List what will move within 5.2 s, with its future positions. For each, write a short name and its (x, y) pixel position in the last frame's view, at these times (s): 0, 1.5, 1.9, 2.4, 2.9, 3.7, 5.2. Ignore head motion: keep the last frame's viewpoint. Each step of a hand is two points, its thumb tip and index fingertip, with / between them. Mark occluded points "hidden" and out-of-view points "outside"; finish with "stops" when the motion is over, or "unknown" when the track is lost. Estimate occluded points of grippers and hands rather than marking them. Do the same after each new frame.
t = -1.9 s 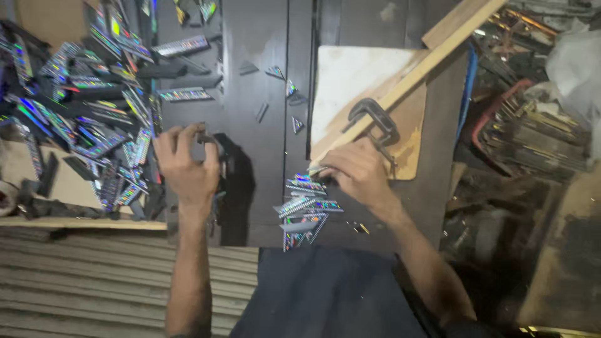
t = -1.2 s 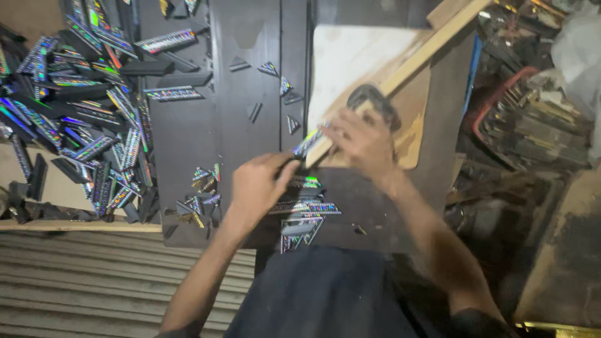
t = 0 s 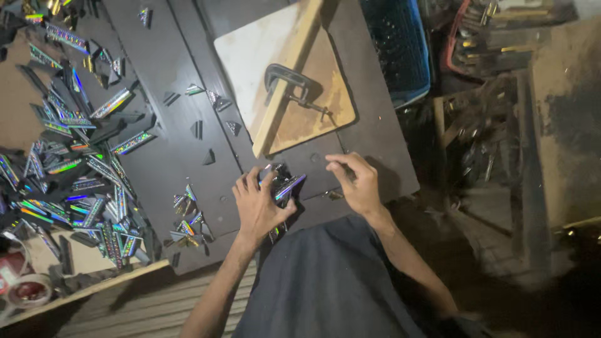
bunch of short holographic moulding pieces: (282, 188) (243, 168) (246, 222) (236, 226) (233, 227) (237, 222) (385, 127)
small handful of holographic moulding pieces: hidden (291, 168) (285, 168) (281, 195) (294, 201) (277, 194) hidden
left hand: (293, 202)/(273, 170) (260, 171)/(236, 151) (266, 230)/(253, 211) (256, 237)/(243, 216) (252, 238)/(239, 215) (265, 224)/(249, 196) (396, 119)/(380, 109)
right hand: (333, 163)/(330, 156) (297, 168)/(300, 158) (277, 173)/(292, 161) (275, 192)/(288, 183) (292, 197)/(300, 187) (277, 212)/(276, 185) (484, 100)/(493, 86)

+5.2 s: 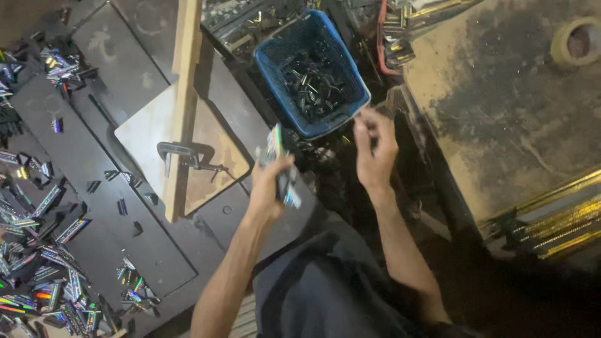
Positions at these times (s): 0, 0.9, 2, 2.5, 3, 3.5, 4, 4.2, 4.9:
black holographic moulding strip: hidden hidden hidden hidden hidden hidden (67, 214) (96, 214) (1, 158)
left hand: (289, 157)/(280, 149) (234, 245)/(249, 243) (156, 284)/(164, 288) (65, 306)/(79, 309) outside (31, 227)/(5, 223) (67, 210)/(40, 208) (97, 216)/(96, 215) (13, 150)/(16, 152)
right hand: (356, 125)/(361, 111) (315, 147)/(309, 144) (228, 130)/(234, 121) (230, 128)/(238, 127) (251, 139)/(257, 136) (220, 137)/(224, 132) (194, 145)/(193, 140) (191, 147)/(189, 141) (185, 149)/(184, 146)

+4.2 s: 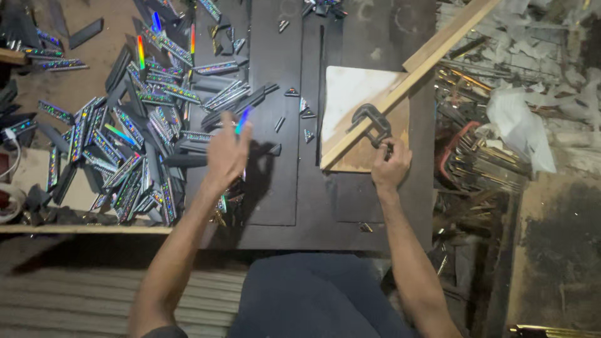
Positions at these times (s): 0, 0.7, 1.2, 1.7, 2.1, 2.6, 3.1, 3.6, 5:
black holographic moulding strip: (242, 120) (254, 26) (257, 199) (258, 216) (258, 209) (260, 193) (262, 195) (261, 208) hidden
left hand: (248, 123)/(236, 120) (273, 30)/(264, 31) (253, 204)/(246, 199) (253, 224)/(247, 213) (254, 218)/(248, 207) (255, 202)/(249, 195) (255, 203)/(248, 197) (253, 218)/(246, 212) unknown
right hand: (382, 133)/(385, 129) (381, 133)/(384, 130) (380, 147)/(382, 145) (381, 163)/(382, 161) (382, 154)/(384, 155) (378, 139)/(381, 136) (378, 143)/(380, 140) (380, 157)/(381, 155) (380, 153)/(383, 153)

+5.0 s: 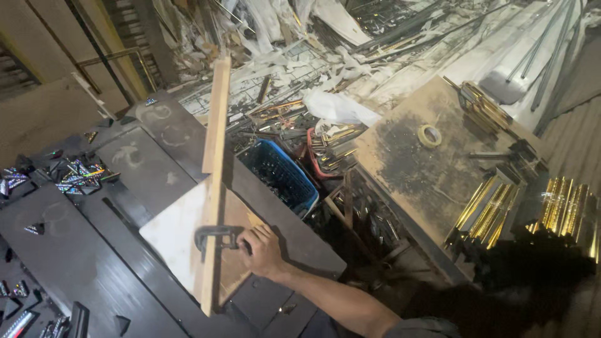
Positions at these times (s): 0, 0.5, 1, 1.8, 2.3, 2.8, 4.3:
wooden mitre sled with fence and C-clamp: (212, 240) (212, 240) (212, 240) (217, 245) (187, 214) (219, 249) (180, 201)
black holographic moulding strip: hidden hidden hidden (205, 295) (169, 258) (220, 308) outside
black holographic moulding strip: hidden hidden hidden outside outside outside (168, 249)
black holographic moulding strip: hidden hidden hidden (76, 326) (76, 326) (76, 326) (93, 321)
right hand: (237, 242)/(239, 240) (248, 249)/(251, 248) (243, 245)/(245, 242) (225, 292)/(202, 284) (188, 253)/(171, 250) (226, 301)/(213, 300) (190, 248)/(174, 243)

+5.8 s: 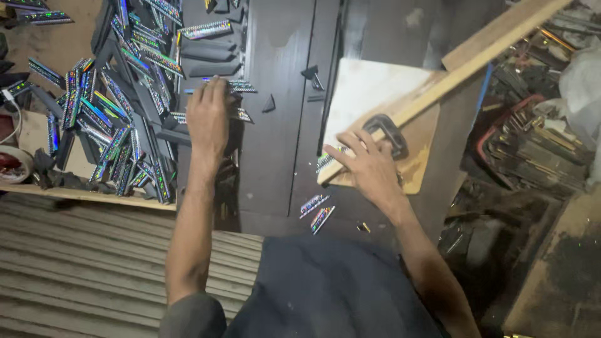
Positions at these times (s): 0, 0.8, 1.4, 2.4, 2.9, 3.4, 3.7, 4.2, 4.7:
wooden mitre sled with fence and C-clamp: (382, 133) (385, 132) (401, 51) (385, 135) (386, 130) (385, 135) stops
black holographic moulding strip: (325, 160) (313, 207) (313, 207) hidden hidden hidden hidden hidden hidden
black holographic moulding strip: (216, 91) (324, 175) (344, 85) (319, 208) hidden hidden hidden hidden hidden
black holographic moulding strip: hidden (231, 87) (227, 83) (334, 154) (332, 155) (307, 198) (302, 200) stops
black holographic moulding strip: hidden (222, 133) (222, 133) (222, 133) (230, 114) (270, 178) (308, 171) (335, 160) (333, 160)
left hand: (229, 96)/(221, 80) (308, 185)/(306, 173) (250, 104)/(245, 91) (327, 163)/(323, 159) (220, 110)/(221, 95) (284, 158)/(275, 144) (306, 162)/(304, 150) (327, 169)/(321, 164) (227, 117)/(224, 105)
right hand: (343, 168)/(332, 148) (356, 174)/(353, 163) (363, 104)/(354, 88) (353, 171)/(341, 150) (353, 153)/(336, 136) (330, 208)/(326, 196) (353, 186)/(354, 179) (351, 169)/(343, 149) (352, 161)/(339, 139)

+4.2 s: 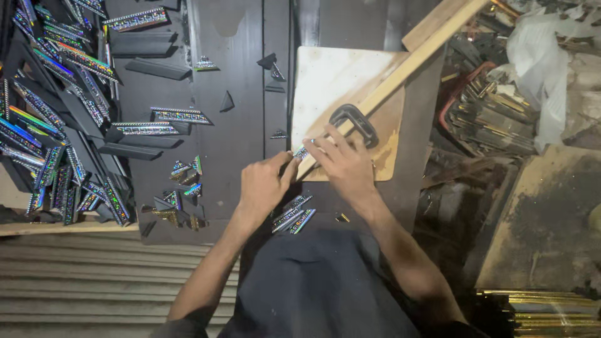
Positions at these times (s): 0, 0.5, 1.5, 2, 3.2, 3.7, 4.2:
wooden mitre sled with fence and C-clamp: (350, 124) (352, 121) (350, 123) (352, 100) (351, 125) (351, 89) (350, 121)
black holographic moulding strip: (301, 152) (300, 152) (295, 188) hidden hidden hidden hidden
black holographic moulding strip: (180, 115) (181, 113) (306, 145) (299, 133) (296, 190) hidden hidden
black holographic moulding strip: (146, 129) (146, 129) (146, 129) (157, 125) (303, 153) (299, 121) (299, 156)
black holographic moulding strip: hidden hidden hidden hidden (148, 133) (148, 133) (178, 139)
left hand: (295, 160)/(289, 156) (179, 116)/(172, 103) (296, 158)/(292, 156) (154, 129)/(150, 111) (292, 161)/(289, 154) (148, 131)/(107, 110) (174, 140)/(157, 125)
right hand: (320, 157)/(309, 138) (320, 149)/(304, 128) (318, 166)/(312, 146) (318, 124)/(303, 109) (320, 166)/(312, 145) (325, 123)/(310, 107) (320, 156)/(305, 140)

